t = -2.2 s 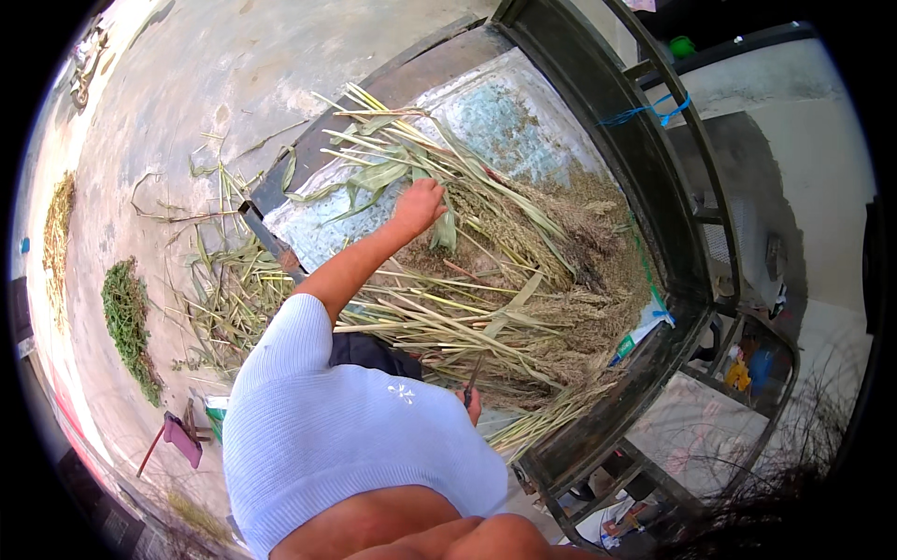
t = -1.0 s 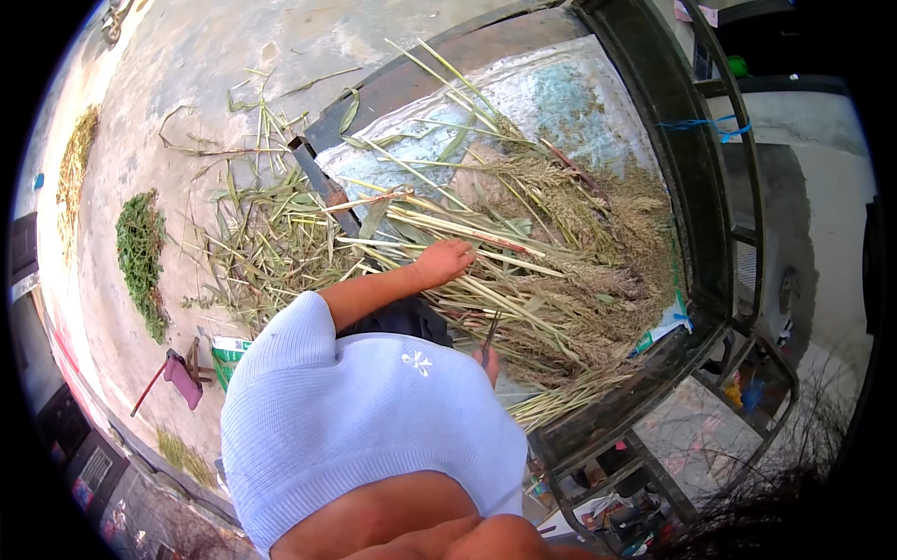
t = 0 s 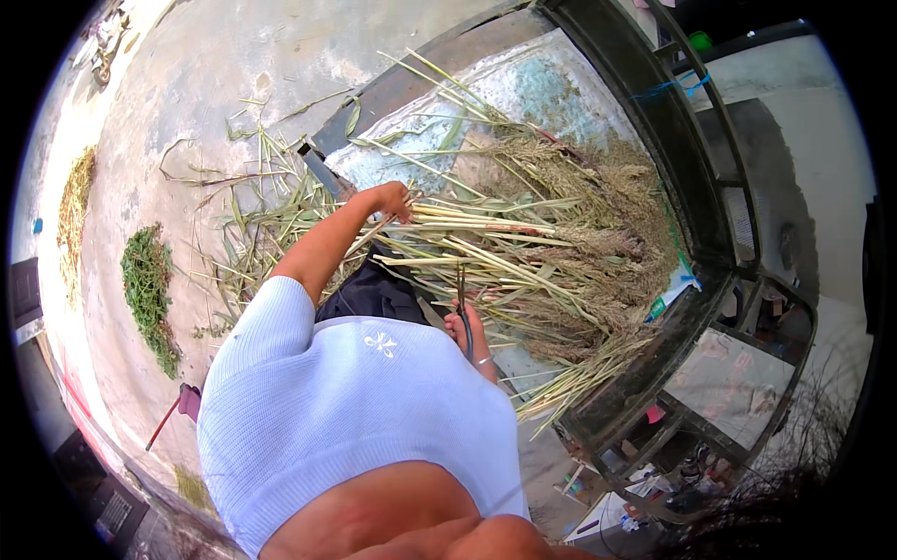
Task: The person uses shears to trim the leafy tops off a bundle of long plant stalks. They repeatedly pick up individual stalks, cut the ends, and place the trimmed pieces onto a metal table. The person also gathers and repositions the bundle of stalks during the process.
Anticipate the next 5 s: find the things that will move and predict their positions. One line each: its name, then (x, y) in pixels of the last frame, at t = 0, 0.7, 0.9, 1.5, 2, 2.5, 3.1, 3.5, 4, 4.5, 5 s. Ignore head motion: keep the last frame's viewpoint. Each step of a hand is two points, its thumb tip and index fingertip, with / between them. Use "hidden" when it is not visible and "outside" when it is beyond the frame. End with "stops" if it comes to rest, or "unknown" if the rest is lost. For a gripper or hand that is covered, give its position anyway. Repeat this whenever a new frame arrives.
black metal shears: (462, 308) (433, 270) (428, 276) (430, 285) (448, 280) (443, 249) (445, 263) (456, 282) (449, 294) (449, 305) (451, 295)
bunch of leafy sorghum stalks: (491, 224) (508, 241) (502, 248) (503, 238) (503, 238) (507, 235) (503, 214) stops
handful of long green sorghum stalks: (510, 133) (510, 133) (510, 133) (510, 133) (510, 133) (510, 133) (510, 133) (510, 133) (510, 133) (501, 147) (445, 184)
left hand: (409, 219)/(405, 215) (409, 248)/(405, 239) (406, 251)/(402, 245) (269, 177)/(259, 161) (424, 220)/(423, 215) (426, 218)/(421, 213) (353, 180)/(353, 170) (461, 152)/(460, 133) (469, 211)/(473, 200) (488, 148)/(495, 128) (437, 171)/(454, 159)
right hand: (452, 314)/(455, 301) (419, 255)/(419, 264) (415, 267)/(420, 273) (414, 289)/(424, 286) (434, 284)/(442, 276) (427, 239)/(429, 255) (430, 258)/(437, 266) (441, 279)/(449, 283) (433, 293)/(441, 298) (434, 306)/(441, 309) (435, 291)/(449, 293)

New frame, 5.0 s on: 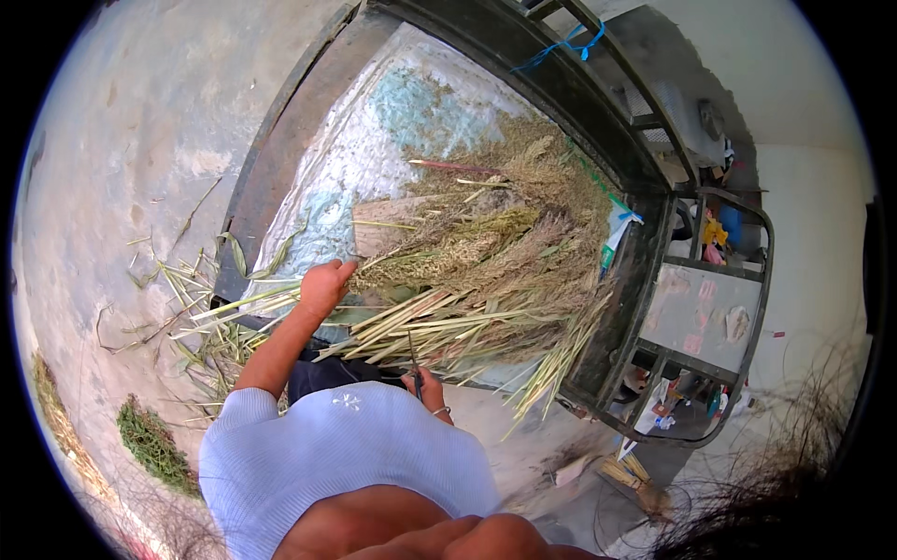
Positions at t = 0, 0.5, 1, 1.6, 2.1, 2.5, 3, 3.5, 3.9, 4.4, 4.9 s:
black metal shears: (416, 372) (417, 376) (423, 391) (432, 390) (437, 392) (436, 379) (432, 385) (459, 406) (486, 384) (527, 400) (545, 459)
handful of long green sorghum stalks: (357, 277) (418, 270) (431, 255) hidden hidden hidden hidden hidden hidden hidden hidden
handful of short sorghum heads: (474, 175) (474, 175) (490, 181) (504, 200) (531, 214) (471, 232) (458, 219) (448, 231) (450, 232) hidden hidden
left hand: (345, 284)/(355, 264) (469, 277)/(482, 251) (463, 212)/(463, 168) (465, 233)/(467, 218) (471, 259)/(474, 237) (415, 267)/(412, 264) (380, 250)/(377, 233) (361, 263)/(356, 242) (386, 351)/(387, 337) (415, 360)/(409, 353) (420, 360)/(415, 355)
right hand: (402, 378)/(413, 369) (404, 383)/(413, 377) (407, 393)/(414, 390) (415, 392)/(423, 390) (421, 384)/(427, 383) (421, 371)/(424, 371) (419, 378)/(423, 378) (458, 387)/(456, 393) (474, 379)/(483, 378) (514, 401)/(526, 397) (535, 456)/(546, 457)

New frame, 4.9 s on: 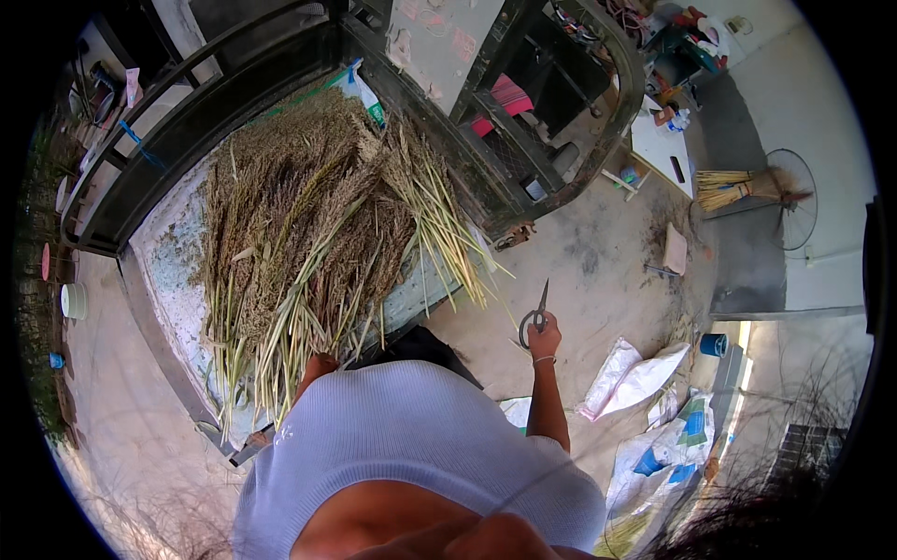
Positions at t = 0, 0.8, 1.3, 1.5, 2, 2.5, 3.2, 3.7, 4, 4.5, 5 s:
black metal shears: (537, 318) (598, 265) (620, 322) (643, 300) (645, 173) (645, 154) stops
few sorghum stalks with reddish sheath: hidden hidden hidden hidden hidden hidden hidden hidden (383, 296) (363, 315) (368, 305)
left hand: (338, 364)/(334, 363) (397, 355)/(394, 357) (461, 381)/(457, 382) (502, 366)/(498, 368) (555, 342)/(549, 349) (586, 330)/(579, 336) (544, 402)/(544, 403) (487, 427)/(485, 430) (424, 454)/(421, 456) (332, 383)/(322, 379) (344, 369)/(337, 371)
right hand: (533, 322)/(546, 310) (591, 268)/(593, 271) (617, 323)/(621, 324) (640, 304)/(643, 306) (645, 180)/(648, 175) (631, 171)/(634, 165) (533, 263)/(532, 263) (435, 298)/(435, 300) (374, 283)/(381, 288) (371, 284)/(376, 287) (379, 260)/(384, 274)

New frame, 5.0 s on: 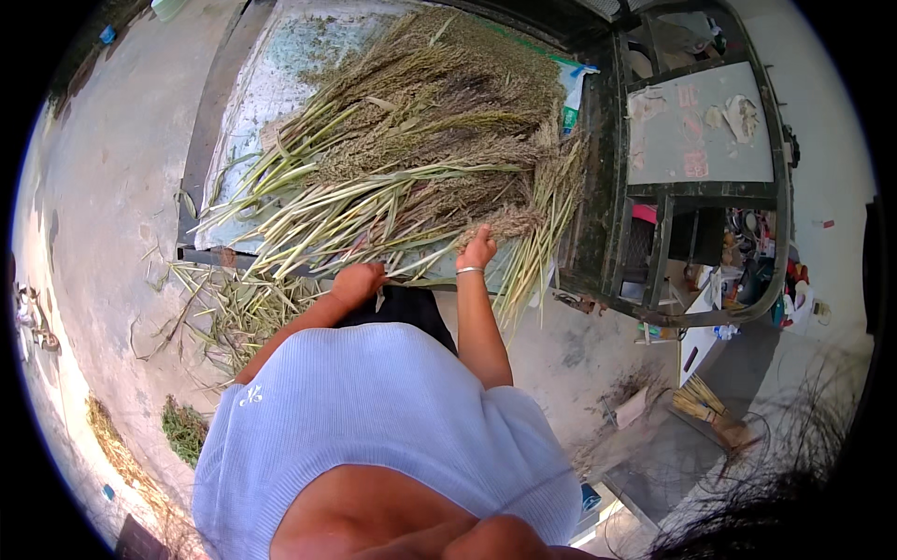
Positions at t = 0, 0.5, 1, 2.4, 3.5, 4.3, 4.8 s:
few sorghum stalks with reddish sheath: (451, 249) (426, 237) (428, 246) (452, 224) (446, 178) (472, 192) (475, 197)
left hand: (384, 278)/(373, 273) (282, 371)/(269, 370) (370, 293)/(361, 277) (444, 253)/(447, 259) (224, 288)/(226, 303) (377, 261)/(365, 248) (377, 274)/(373, 272)
right hand: (490, 225)/(482, 238) (442, 226)/(440, 231) (440, 229)/(443, 232) (491, 151)/(472, 161) (529, 120)/(503, 123) (544, 149)/(523, 148) (543, 150)/(524, 151)

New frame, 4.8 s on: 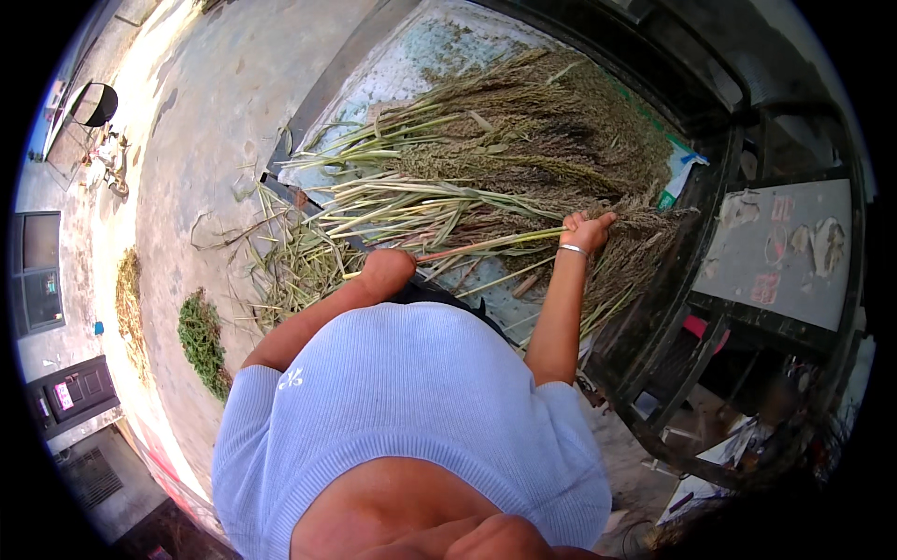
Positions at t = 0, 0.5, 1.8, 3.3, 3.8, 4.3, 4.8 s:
few sorghum stalks with reddish sheath: (526, 237) (527, 228) (553, 213) (557, 216) (580, 221) (556, 217) (562, 214)
left hand: (405, 268)/(403, 265) (412, 269)/(404, 271) (364, 202)/(366, 198) (387, 259)/(383, 260) (301, 260)/(301, 256) (400, 277)/(406, 283) (400, 280)/(404, 292)
right hand: (613, 216)/(596, 212) (617, 195)/(599, 197) (644, 186)/(619, 180) (653, 186)/(632, 186) (684, 203)/(663, 197) (674, 183)/(652, 179) (687, 185)/(667, 178)

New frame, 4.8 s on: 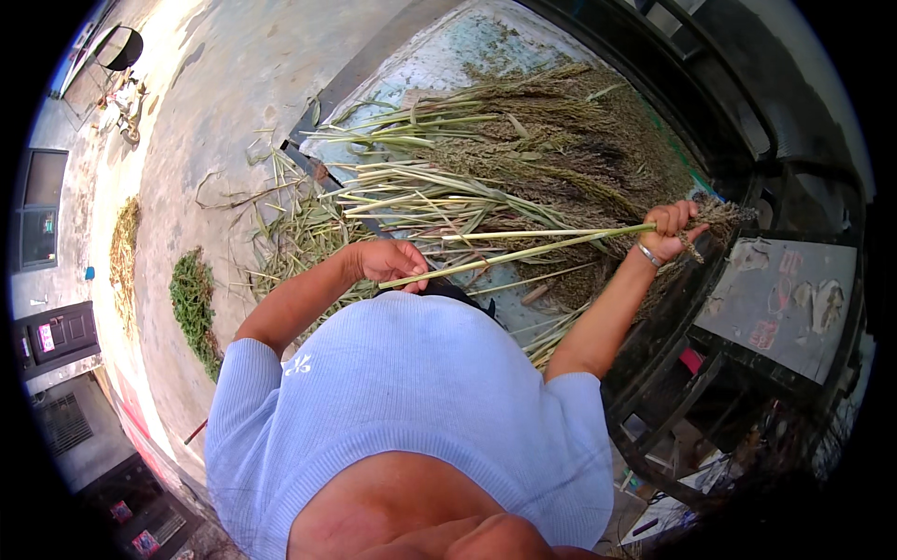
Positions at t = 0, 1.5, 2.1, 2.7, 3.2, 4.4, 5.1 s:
few sorghum stalks with reddish sheath: (596, 234) (574, 323) hidden hidden hidden hidden hidden
leafy sorghum stalk with brown seed head: (541, 214) (541, 214) (542, 211) (562, 247) (570, 262) (533, 228) (587, 249)
left hand: (423, 272)/(425, 285) (345, 263)/(344, 260) (371, 248)/(369, 244) (519, 223)/(510, 246) (535, 242)/(528, 254) (487, 227)/(484, 238) (261, 236)/(245, 229)
right hand: (711, 226)/(695, 216) (600, 290)/(610, 291) (569, 227)/(567, 230) (597, 239)/(596, 231) (615, 229)/(597, 234) (611, 192)/(589, 197) (662, 244)/(639, 248)

